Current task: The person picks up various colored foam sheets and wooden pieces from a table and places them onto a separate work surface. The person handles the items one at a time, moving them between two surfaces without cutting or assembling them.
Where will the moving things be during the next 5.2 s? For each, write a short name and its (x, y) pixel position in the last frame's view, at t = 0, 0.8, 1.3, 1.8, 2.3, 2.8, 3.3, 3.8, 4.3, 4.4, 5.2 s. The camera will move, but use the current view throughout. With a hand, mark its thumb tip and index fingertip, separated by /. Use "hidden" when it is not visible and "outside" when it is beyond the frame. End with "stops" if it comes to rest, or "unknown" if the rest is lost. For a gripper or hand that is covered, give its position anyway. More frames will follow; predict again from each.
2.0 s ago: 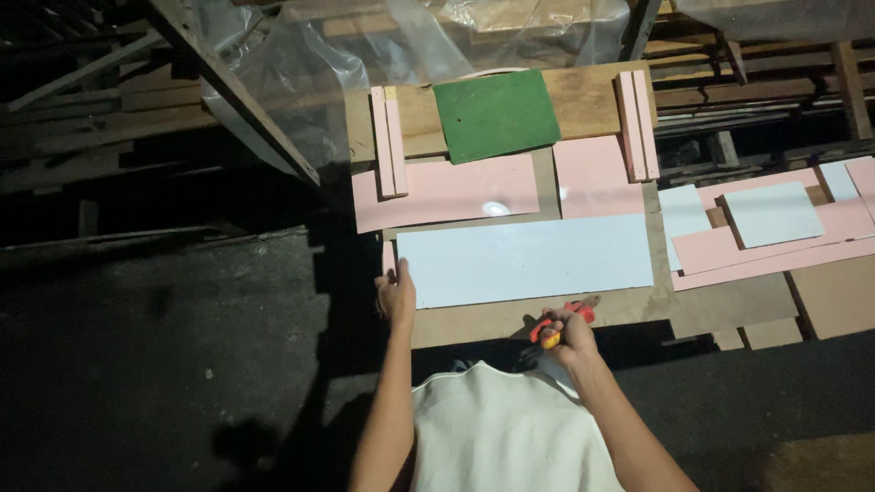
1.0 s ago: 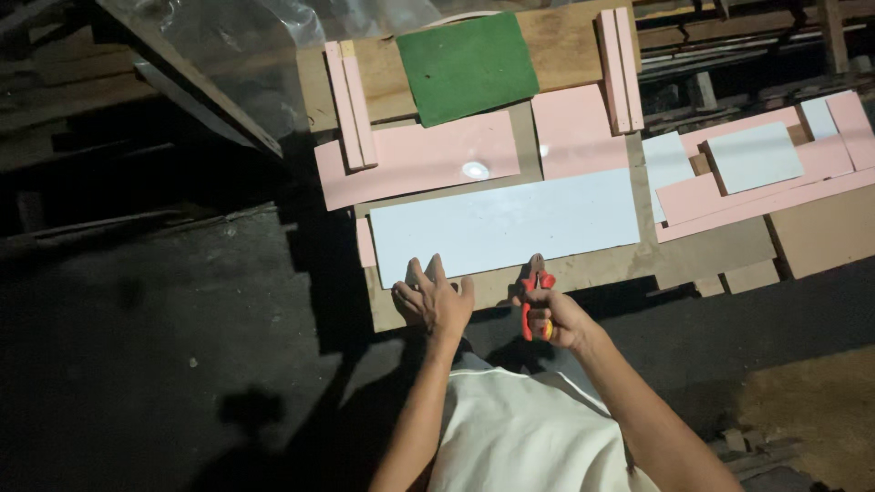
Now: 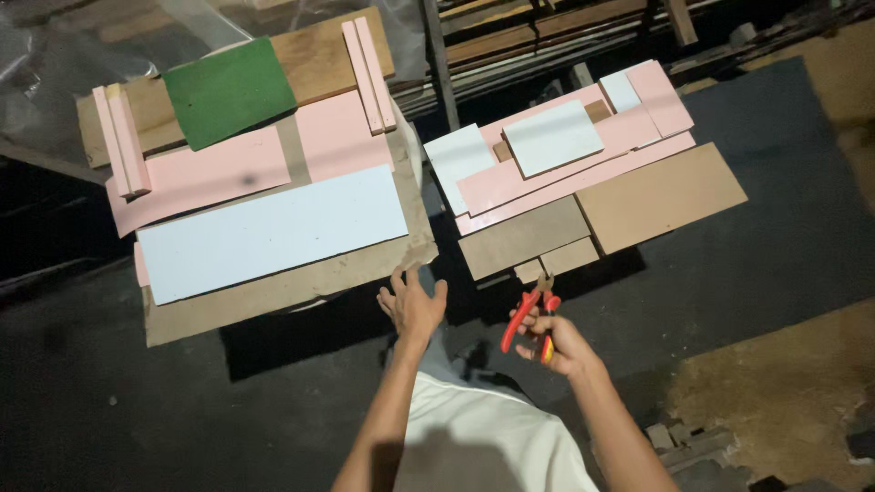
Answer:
red-handled pliers: (537, 307) (608, 250) (602, 209) (598, 203) (602, 200) (592, 204) (590, 197) (596, 196) (618, 213) (625, 218) (577, 209)
small white board: (552, 138) (552, 138) (552, 138) (552, 138) (538, 150) (545, 148) (548, 146) (555, 141) (585, 149) (590, 157) (494, 227)
left hand: (443, 286)/(417, 264) (494, 230)/(487, 231) (509, 213)/(509, 218) (515, 193)/(490, 204) (511, 195)/(499, 213) (519, 192)/(507, 207) (523, 190)/(508, 199) (529, 187)/(526, 192) (546, 209)/(528, 203) (544, 215)/(525, 212) (448, 276)/(437, 262)
right hand: (534, 331)/(520, 308) (608, 260)/(614, 264) (611, 219)/(612, 219) (614, 214)/(595, 214) (620, 212)/(599, 215) (612, 217)/(599, 216) (609, 209)/(599, 209) (611, 211)/(589, 197) (626, 228)/(612, 206) (630, 234)/(619, 215) (554, 232)/(560, 225)

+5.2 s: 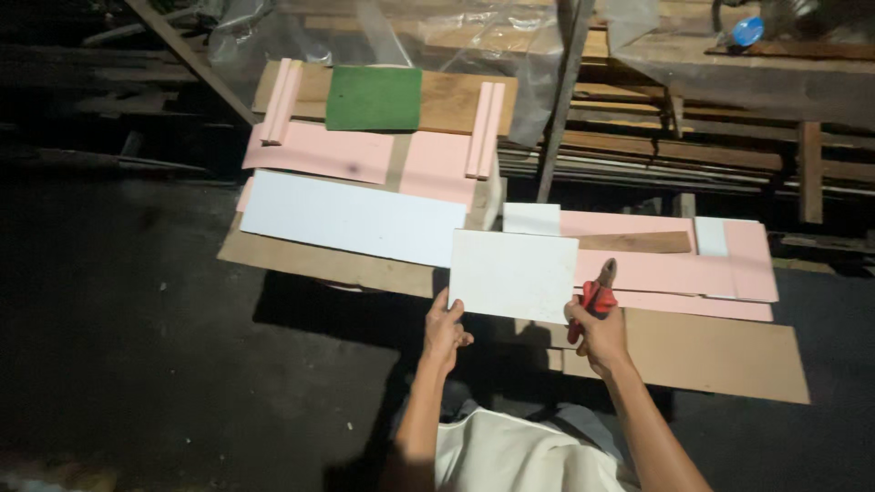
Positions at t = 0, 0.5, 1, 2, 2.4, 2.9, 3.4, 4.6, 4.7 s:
red-handled pliers: (597, 295) (584, 300) (538, 282) (439, 275) (433, 247) (409, 236) (389, 184) (402, 179) (408, 182)
small white board: (513, 275) (499, 273) (467, 259) (342, 231) (348, 215) (337, 206) (317, 152) (337, 147) (335, 146)
left hand: (460, 300)/(458, 286) (442, 290)/(447, 295) (425, 282)/(423, 284) (315, 250)/(314, 248) (327, 243)/(326, 233) (324, 238)/(327, 233) (313, 188)/(313, 188) (325, 185)/(318, 164) (317, 185)/(312, 168)
right hand: (568, 306)/(576, 302) (560, 309)/(570, 301) (516, 291)/(523, 285) (415, 284)/(425, 280) (411, 253)/(426, 245) (385, 250)/(402, 238) (369, 199)/(385, 188) (386, 184)/(399, 179) (392, 189)/(405, 183)

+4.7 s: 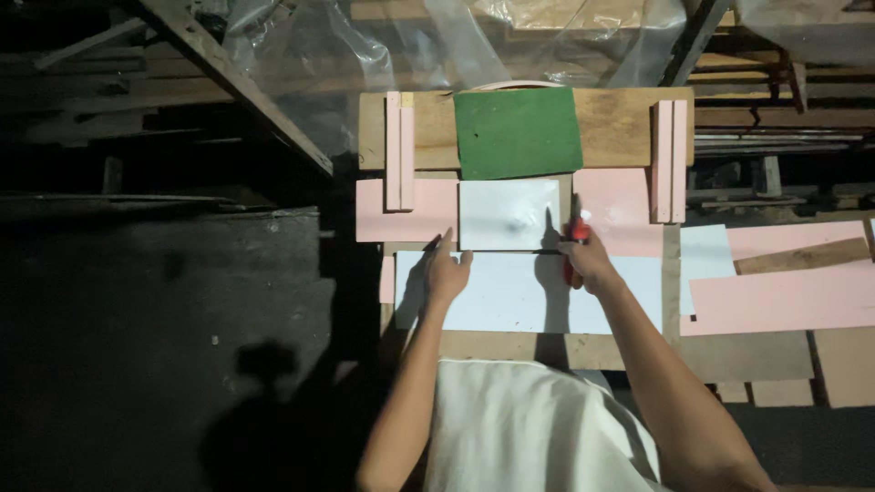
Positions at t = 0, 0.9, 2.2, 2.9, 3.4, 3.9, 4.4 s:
red-handled pliers: (578, 232) (596, 343) (862, 405) outside outside (857, 322) (868, 317)
small white board: (510, 215) (548, 216) stops
left hand: (470, 254)/(449, 229) (517, 327)/(513, 291) (729, 321)/(740, 292) (736, 301)/(712, 302) (717, 297)/(698, 302) (720, 302)/(707, 306) (724, 305)/(708, 306)
right hand: (562, 244)/(567, 231) (577, 356)/(578, 339) (872, 435)/(842, 401) outside outside outside/(851, 334) (873, 337)/(849, 328)

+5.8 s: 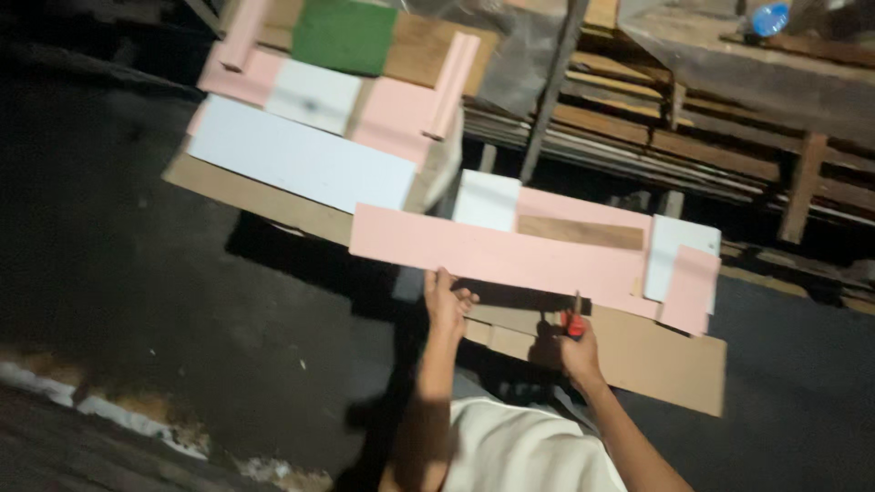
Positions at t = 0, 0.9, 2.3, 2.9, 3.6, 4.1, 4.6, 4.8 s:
red-handled pliers: (574, 323) (456, 330) (360, 278) (352, 280) (358, 276) (360, 274) (353, 296) (361, 305)
long pink sheet: (495, 256) (360, 258) (267, 196) (267, 197) (276, 197) stops
left hand: (441, 269)/(446, 263) (317, 265)/(324, 257) (258, 217)/(271, 220) (257, 217)/(271, 221) (264, 217)/(276, 220) (271, 219)/(281, 223) (257, 218)/(259, 228) (265, 221)/(262, 227)
right hand: (556, 337)/(565, 317) (440, 335)/(450, 328) (348, 288)/(346, 293) (340, 282)/(342, 287) (338, 292)/(350, 284) (344, 286)/(349, 286) (337, 310)/(345, 302) (344, 323)/(353, 310)

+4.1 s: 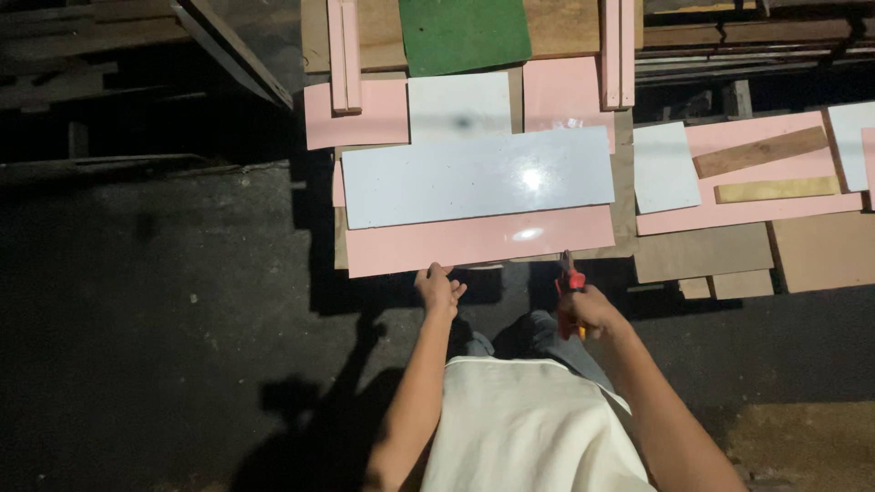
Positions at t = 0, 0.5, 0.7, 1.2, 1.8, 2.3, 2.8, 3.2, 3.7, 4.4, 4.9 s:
red-handled pliers: (571, 286) (591, 310) (608, 317) (722, 344) (836, 340) outside outside (860, 309) (848, 310) (871, 318) outside
long pink sheet: (480, 242) (497, 251) stops
tan rectangular board: (827, 251) (827, 251) (827, 251) (827, 251) (827, 251) (827, 251) (827, 251) (822, 250) (807, 254) (842, 262) outside
left hand: (437, 266)/(440, 264) (443, 271)/(434, 281) (461, 272)/(446, 279) (589, 278)/(565, 268) (681, 279)/(671, 281) (736, 270)/(724, 271) (757, 291)/(723, 289) (754, 296)/(710, 291) (738, 294)/(702, 288) (835, 297)/(809, 299) outside
right hand: (562, 304)/(561, 302) (585, 332)/(578, 320) (605, 342)/(594, 325) (717, 369)/(697, 343) (842, 365)/(820, 347) outside outside (871, 321)/(857, 319) (860, 327)/(849, 324) (872, 326)/(858, 324) outside/(855, 309)

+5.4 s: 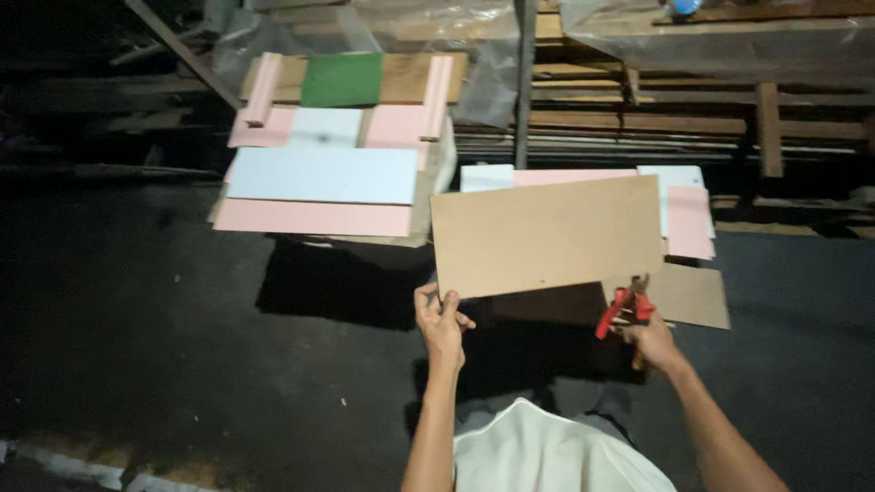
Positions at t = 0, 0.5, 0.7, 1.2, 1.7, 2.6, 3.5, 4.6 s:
red-handled pliers: (630, 307) (588, 320) (570, 307) (510, 262) (418, 207) (399, 189) (383, 194) (564, 293)
tan rectangular board: (547, 236) (500, 238) (481, 228) (423, 183) (348, 135) (349, 131) (327, 113) (318, 118)
left hand: (453, 291)/(443, 289) (396, 281)/(390, 280) (383, 272)/(377, 270) (337, 226)/(334, 227) (282, 168)/(281, 172) (298, 158)/(298, 163) (270, 122)/(273, 132) (445, 239)/(443, 242)
right hand: (623, 333)/(616, 304) (575, 347)/(578, 311) (559, 334)/(563, 296) (502, 286)/(506, 254) (405, 221)/(413, 212) (392, 201)/(394, 199) (373, 209)/(382, 199) (562, 314)/(555, 300)

